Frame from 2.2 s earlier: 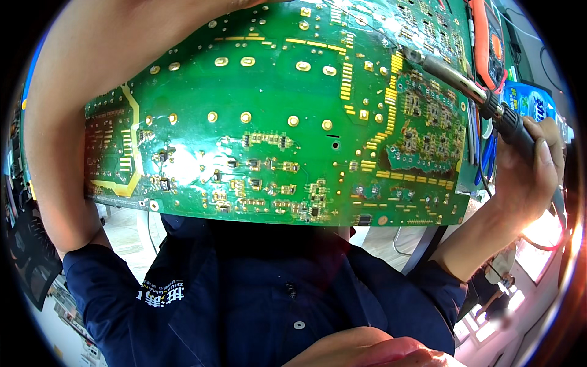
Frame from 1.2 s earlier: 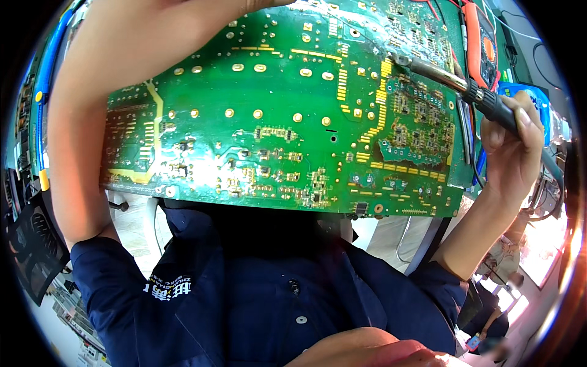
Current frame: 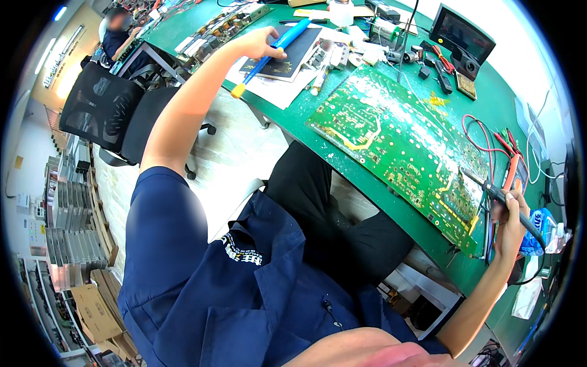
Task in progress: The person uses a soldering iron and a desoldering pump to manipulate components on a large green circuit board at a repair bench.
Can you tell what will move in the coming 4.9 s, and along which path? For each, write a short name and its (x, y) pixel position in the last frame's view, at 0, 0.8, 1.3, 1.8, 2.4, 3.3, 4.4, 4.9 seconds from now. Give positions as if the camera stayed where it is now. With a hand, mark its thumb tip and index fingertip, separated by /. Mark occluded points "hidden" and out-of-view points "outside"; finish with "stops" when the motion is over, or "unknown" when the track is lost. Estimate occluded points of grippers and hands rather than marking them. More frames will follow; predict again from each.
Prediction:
soldering iron: (493, 192) (494, 192) (491, 183) (489, 184) (488, 185) (509, 188) (495, 215) (489, 208)
blue desoldering pump: (277, 48) (293, 60) (443, 117) (461, 150) (463, 170) (299, 78) (280, 54) (292, 70)
left hand: (286, 54)/(279, 37) (278, 55)/(301, 46) outside (470, 81)/(460, 57) (470, 91)/(459, 83) (267, 76)/(272, 40) (302, 63)/(296, 50) (316, 78)/(309, 63)
right hand: (510, 193)/(503, 196) (512, 193)/(504, 193) (510, 190)/(500, 189) (512, 190)/(504, 192) (511, 187)/(506, 191) (528, 200)/(517, 190) (519, 224)/(509, 213) (507, 221)/(506, 206)

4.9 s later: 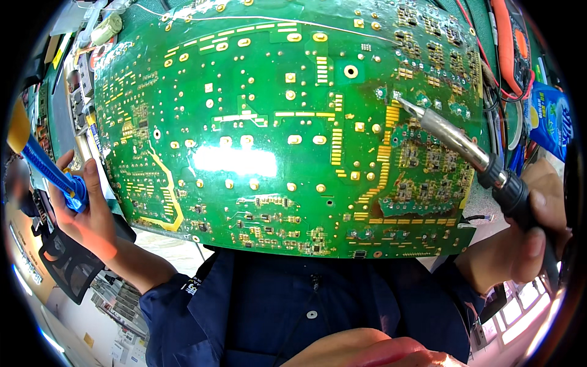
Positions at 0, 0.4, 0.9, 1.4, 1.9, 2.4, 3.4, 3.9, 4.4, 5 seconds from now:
soldering iron: (500, 179) (474, 203) hidden (520, 312) outside hidden (525, 94) (492, 94) stops
blue desoldering pump: (73, 191) (76, 189) (94, 212) (286, 287) (263, 262) (49, 110) (59, 125) stops
thin solder wire: (271, 19) (271, 19) (271, 19) (271, 19) (271, 19) (271, 19) (326, 10) (334, 40) (332, 50) (333, 52)
left hand: (89, 159)/(72, 153) (95, 164)/(73, 154) (114, 188)/(78, 173) (293, 265)/(286, 266) (382, 282)/(389, 267) (68, 101)/(52, 92) (291, 30)/(282, 16) (293, 71)/(284, 55) (285, 78)/(284, 72) (286, 93)/(288, 81)
right hand: (531, 249)/(538, 192) (480, 270)/(505, 246) unknown

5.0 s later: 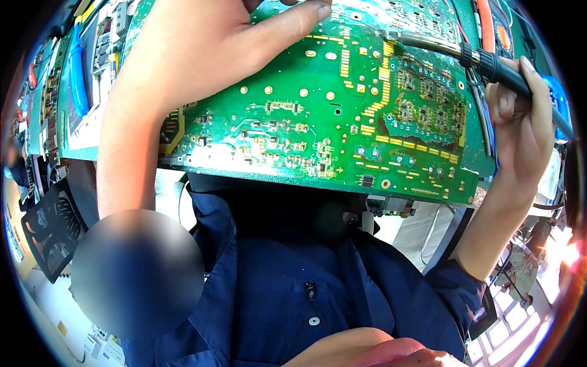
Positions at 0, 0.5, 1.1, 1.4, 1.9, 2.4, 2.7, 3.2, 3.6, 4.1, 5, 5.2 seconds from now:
soldering iron: (477, 60) (471, 55) (474, 58) (477, 63) (473, 67) (471, 65) (472, 61) (473, 56) (464, 46) (463, 44) (458, 41) (459, 42)
blue desoldering pump: (76, 62) (76, 62) (76, 62) (76, 62) (76, 62) (76, 62) (76, 62) (76, 62) (76, 62) (58, 66) outside (383, 8)
thin solder wire: (345, 15) (344, 13) (347, 19) (347, 19) (347, 19) (346, 19) (346, 17) (334, 6) outside stops
left hand: (316, 6)/(318, 1) (320, 9)/(320, 4) (315, 13)/(314, 7) (321, 12)/(319, 7) (338, 10)/(334, 6) (331, 12)/(327, 8) (325, 7)/(323, 2) (298, 13)/outside (86, 21)/(74, 28) unknown
right hand: (527, 65)/(498, 60) (518, 61)/(496, 70) (523, 67)/(494, 65) (532, 75)/(498, 58) (540, 90)/(507, 63) (538, 86)/(508, 64) (529, 74)/(496, 58) (514, 52)/(493, 59) (508, 48)/(483, 47) (504, 41)/(487, 54) (508, 48)/(494, 61) (508, 48)/(494, 59)

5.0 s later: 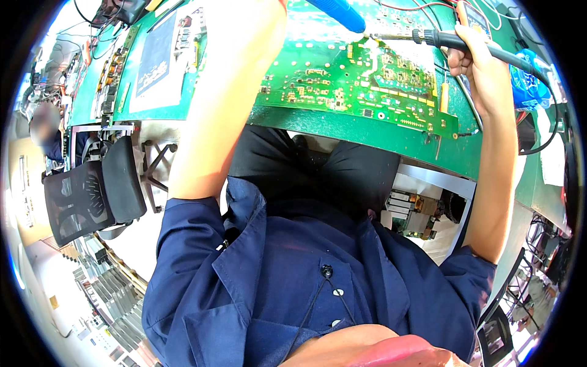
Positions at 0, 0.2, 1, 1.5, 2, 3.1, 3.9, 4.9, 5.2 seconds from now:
soldering iron: (427, 37) (429, 38) (432, 40) (474, 18) (485, 11) (360, 44) outside (458, 36) (452, 46)
blue desoldering pump: (328, 6) (336, 8) (329, 12) (103, 113) (129, 93) (306, 99) (161, 41) (168, 37) (168, 37)
thin solder wire: (292, 10) (292, 10) (292, 10) (292, 10) (292, 10) (292, 10) (292, 10) (371, 22) (359, 30)
left hand: outside outside outside (63, 169)/(62, 122) (152, 75)/(144, 79) (391, 142)/(385, 134) (173, 21)/(156, 32) (346, 10)/(355, 9) (338, 13)/(347, 11)
right hand: (461, 29)/(455, 44) (462, 30)/(456, 42) (459, 30)/(454, 42) (513, 34)/(495, 33) (525, 51)/(499, 29) (446, 170)/(390, 88) (532, 52)/(494, 11) (482, 37)/(469, 28) (480, 37)/(463, 35)

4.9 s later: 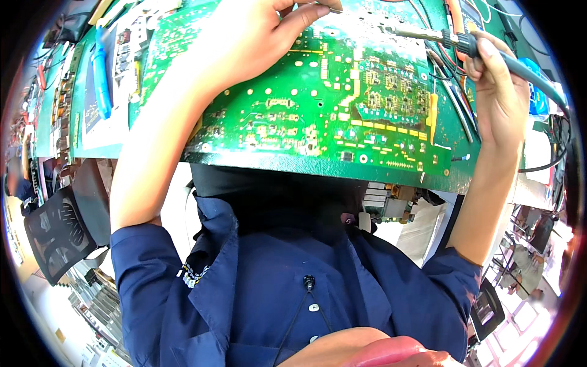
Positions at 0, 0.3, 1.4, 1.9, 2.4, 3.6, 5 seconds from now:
soldering iron: (457, 40) (448, 51) (454, 63) (449, 58) (446, 62) (445, 66) (442, 65)
thin solder wire: (344, 13) (318, 13) (313, 28) (307, 27) (304, 31) (303, 35) (309, 38)
left hand: (316, 8)/(329, 5) (305, 13)/(318, 10) (303, 27)/(316, 25) (310, 29)/(322, 24) (308, 30)/(317, 26) (309, 27)/(320, 22) (312, 29)/(321, 27)
right hand: (489, 48)/(471, 32) (486, 48)/(462, 38) (497, 65)/(478, 53) (485, 54)/(465, 44) (476, 58)/(465, 68) (474, 59)/(468, 78) (472, 61)/(465, 76)

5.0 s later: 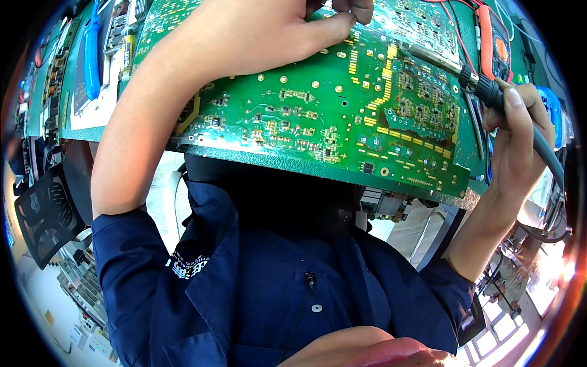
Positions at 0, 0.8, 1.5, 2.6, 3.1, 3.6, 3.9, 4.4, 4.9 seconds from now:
right hand: (509, 88)/(497, 99) (510, 87)/(495, 98) (510, 85)/(495, 96) (514, 92)/(495, 99) (514, 96)/(495, 95) (517, 92)/(493, 83) (516, 92)/(494, 83) (515, 96)/(496, 91) (507, 74)/(489, 72)

